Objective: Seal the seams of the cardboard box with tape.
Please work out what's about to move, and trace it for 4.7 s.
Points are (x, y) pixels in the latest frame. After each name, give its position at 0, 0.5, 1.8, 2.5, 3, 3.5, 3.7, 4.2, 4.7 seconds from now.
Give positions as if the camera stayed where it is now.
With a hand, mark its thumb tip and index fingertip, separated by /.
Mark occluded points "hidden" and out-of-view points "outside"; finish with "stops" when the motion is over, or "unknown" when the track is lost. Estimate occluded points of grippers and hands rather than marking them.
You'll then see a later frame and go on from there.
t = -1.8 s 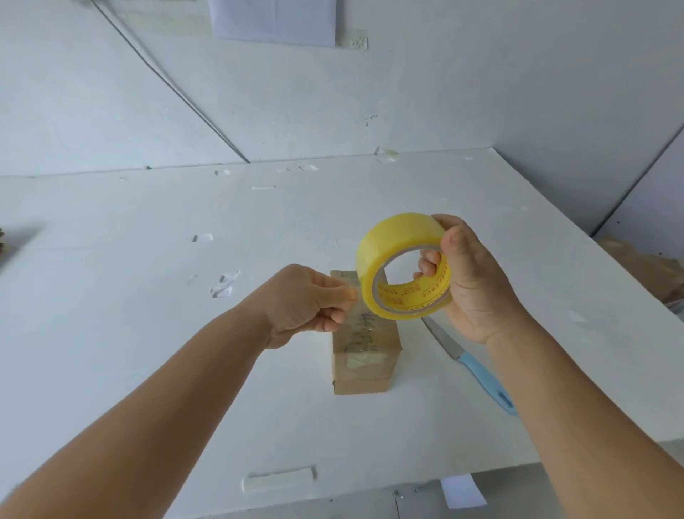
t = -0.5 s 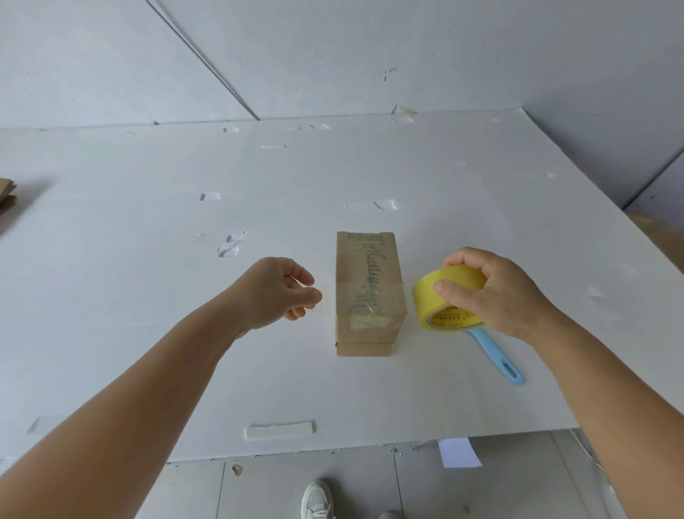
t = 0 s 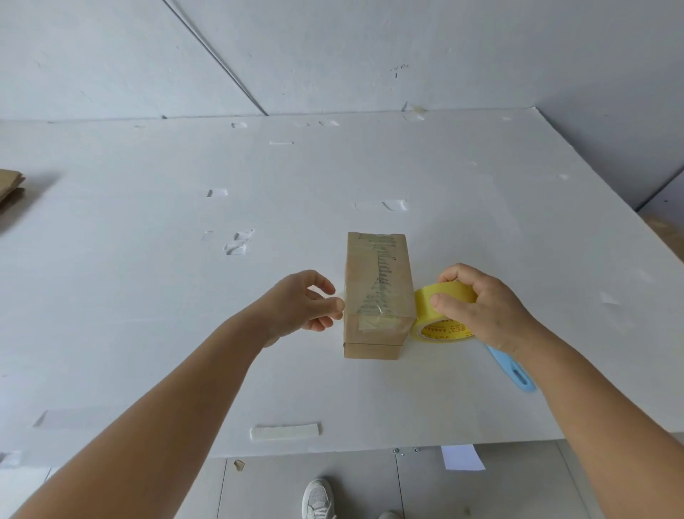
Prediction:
small cardboard box with printed tape: (378, 295) (378, 295) (368, 313) (361, 322) stops
yellow tape roll: (445, 311) (443, 312) (434, 304) (439, 292) (460, 276) (463, 259) (464, 256) (461, 253) (457, 241)
knife with blue handle: (507, 364) (507, 364) (507, 364) (507, 364) (507, 364) (484, 318) (503, 322) (476, 293) (460, 317)
left hand: (342, 303)/(333, 295) (331, 320)/(369, 294) (408, 337)/(427, 262) (434, 277)/(436, 261) (431, 285)/(440, 281) (428, 278)/(431, 271) (430, 277)/(433, 269) (433, 270)/(433, 266) (431, 264)/(429, 258)
right hand: (433, 298)/(434, 290) (430, 296)/(432, 290) (425, 269)/(422, 283) (431, 251)/(434, 267) (501, 227)/(490, 228) (486, 329)/(481, 323) (503, 331)/(507, 347) (502, 311)/(492, 315) (472, 329)/(467, 332)

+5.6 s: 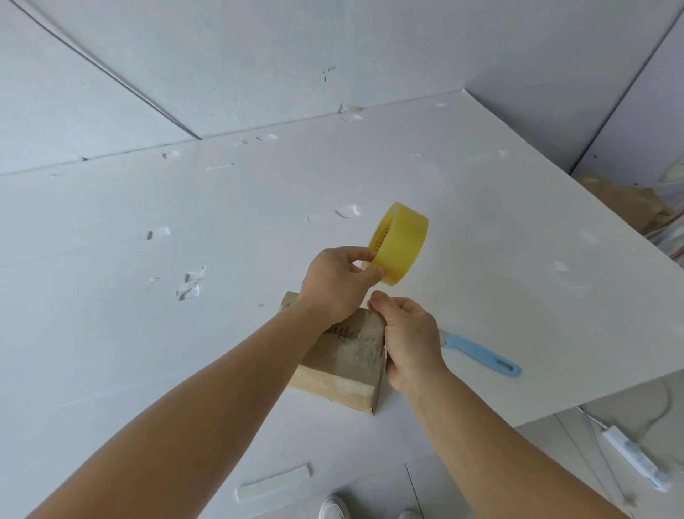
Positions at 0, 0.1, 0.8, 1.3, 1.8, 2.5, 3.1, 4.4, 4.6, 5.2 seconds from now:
small cardboard box with printed tape: (340, 353) (339, 353) (338, 358) (334, 363) (334, 370) (334, 370) (334, 370) (330, 381) (325, 385) (331, 392)
yellow tape roll: (399, 243) (400, 243) (356, 211) (340, 225) (338, 228) (368, 227) (384, 251) (474, 292) stops
left hand: (382, 266)/(380, 257) (383, 268)/(380, 258) (360, 234)/(354, 229) (338, 269)/(336, 253) (335, 273)/(333, 255) (347, 266)/(357, 250) (377, 261)/(341, 246) (274, 322)/(292, 310) (264, 323)/(268, 363) (271, 326)/(260, 379)
right hand: (369, 294)/(372, 307) (368, 294)/(373, 307) (372, 305)/(381, 320) (372, 312)/(374, 323) (392, 306)/(382, 302) (359, 274)/(369, 259) (389, 262)/(386, 256) (362, 324)/(347, 317) (362, 323)/(359, 354) (364, 334)/(345, 318)

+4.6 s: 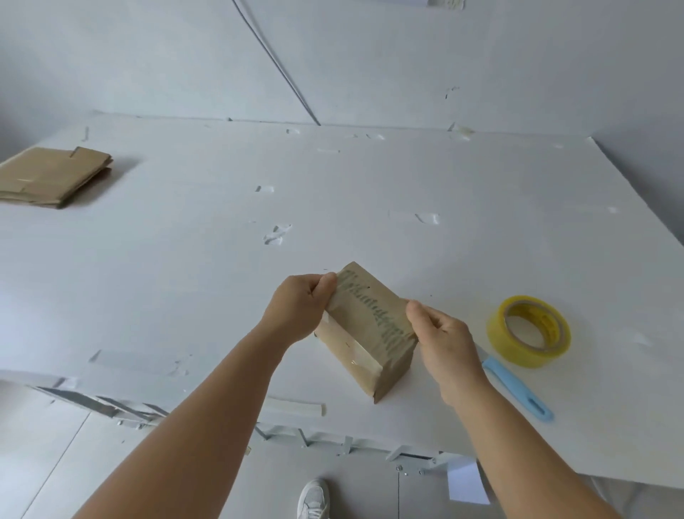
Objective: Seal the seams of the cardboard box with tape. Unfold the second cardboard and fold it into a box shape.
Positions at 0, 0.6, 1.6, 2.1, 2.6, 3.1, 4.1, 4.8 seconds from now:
small cardboard box with printed tape: (366, 329) (370, 334) (385, 218) (446, 182) (531, 158) (532, 168) (526, 173) (526, 173)
left hand: (330, 272)/(323, 303) (335, 276)/(313, 312) (375, 240)/(349, 198) (418, 216)/(423, 163) (502, 190)/(508, 168) (511, 193)/(517, 177) (487, 224)/(476, 197) (200, 280)/(185, 243)
right hand: (411, 301)/(399, 327) (409, 309)/(397, 292) (414, 244)/(412, 229) (461, 224)/(463, 194) (545, 195)/(548, 177) (546, 195)/(548, 181) (504, 233)/(518, 210) (233, 282)/(255, 240)

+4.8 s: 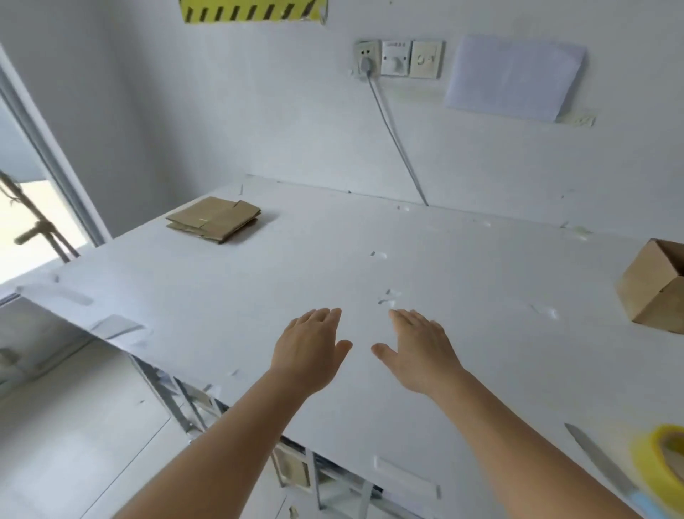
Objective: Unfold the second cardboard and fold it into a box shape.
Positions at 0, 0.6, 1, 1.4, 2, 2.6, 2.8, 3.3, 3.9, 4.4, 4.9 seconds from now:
wider plain cardboard carton: (214, 216) (214, 216) (214, 216) (214, 216) (218, 224) (223, 215) (238, 224) (301, 303) (439, 393) (549, 392) (549, 357)
left hand: (352, 330)/(340, 295) (189, 293)/(181, 269) (170, 250)/(163, 234) (165, 224)/(165, 212) (182, 220)/(184, 212) (181, 217)/(183, 204) (191, 228)/(195, 211) (234, 312)/(248, 282) (357, 402)/(376, 349) (487, 396)/(485, 344) (519, 372)/(492, 314)
right hand: (373, 337)/(392, 303) (220, 292)/(238, 267) (202, 249)/(217, 233) (201, 229)/(219, 220) (208, 230)/(232, 223) (211, 226)/(238, 215) (226, 240)/(254, 227) (280, 344)/(328, 328) (441, 481)/(513, 473) (603, 465)/(661, 454) (619, 405)/(623, 407)

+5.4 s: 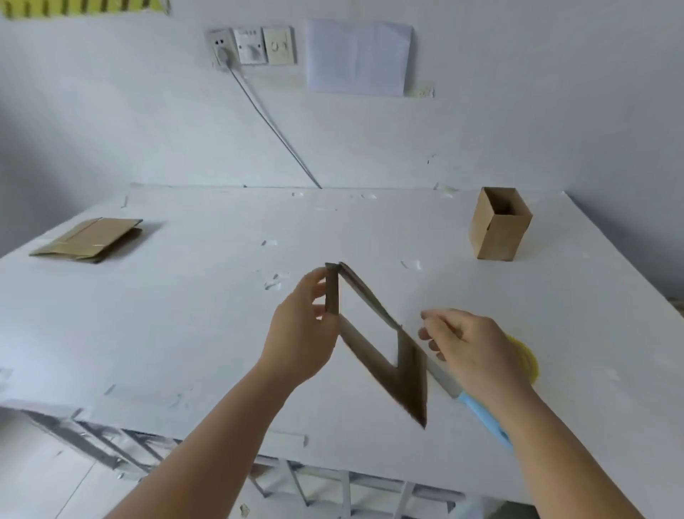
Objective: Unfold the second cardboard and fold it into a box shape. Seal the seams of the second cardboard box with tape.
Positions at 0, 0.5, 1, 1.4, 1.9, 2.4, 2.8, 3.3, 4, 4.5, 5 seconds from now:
yellow tape roll: (522, 361) (522, 361) (522, 361) (522, 361) (522, 361) (522, 361) (522, 361) (522, 361) (522, 361) (522, 361) (500, 353)
wider plain cardboard carton: (376, 342) (352, 388) (340, 343) (353, 342) (357, 340) (355, 336) (348, 339) (349, 337) (351, 341) (363, 343) (370, 343)
left hand: (331, 304)/(332, 265) (315, 321)/(348, 310) (291, 294)/(307, 309) (297, 322)/(316, 328) (313, 319)/(333, 296) (322, 311)/(330, 289) (320, 306)/(323, 299) (324, 332)/(314, 294) (375, 351)/(374, 304) (381, 342)/(384, 304) (381, 348)/(383, 311)
right hand: (431, 316)/(417, 317) (324, 378)/(359, 310) (394, 314)/(397, 321) (414, 297)/(424, 305) (423, 300)/(425, 286) (407, 317)/(407, 309) (396, 359)/(385, 348) (397, 341)/(414, 297) (397, 337)/(387, 319) (439, 336)/(437, 318) (500, 374)/(485, 359)

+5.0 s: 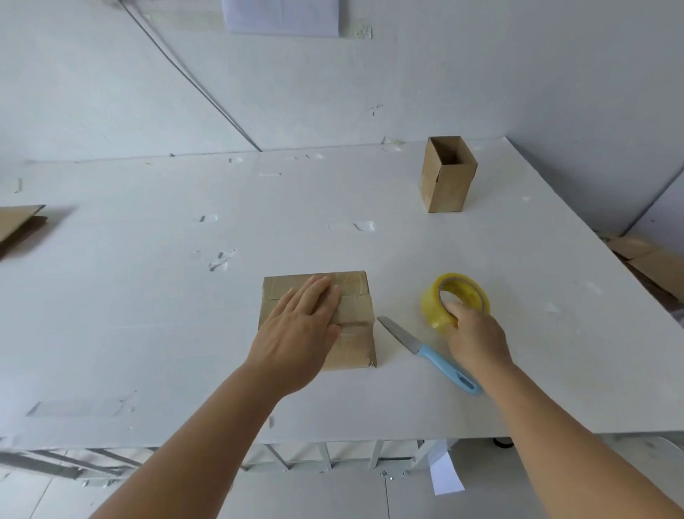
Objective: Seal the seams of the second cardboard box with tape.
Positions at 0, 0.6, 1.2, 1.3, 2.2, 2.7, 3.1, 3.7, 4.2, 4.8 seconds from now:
yellow tape roll: (455, 303) (324, 240) (290, 250) (289, 251) (283, 256) (289, 238) (288, 245) (293, 234) (307, 239) (295, 255)
wider plain cardboard carton: (321, 319) (303, 323) (252, 328) stops
left hand: (337, 320)/(338, 279) (309, 305)/(308, 269) (281, 277)/(282, 256) (283, 275)/(279, 256) (265, 268)/(271, 272) (263, 261)/(274, 267) (264, 267)/(274, 273) (269, 251)/(273, 256) (259, 259)/(271, 263) (277, 273)/(267, 276)
right hand: (457, 324)/(442, 312) (332, 265)/(334, 243) (298, 288)/(313, 273) (297, 288)/(312, 273) (292, 291)/(304, 278) (324, 258)/(360, 236) (320, 259)/(340, 244) (330, 251)/(346, 210) (347, 251)/(354, 219) (339, 269)/(336, 212)

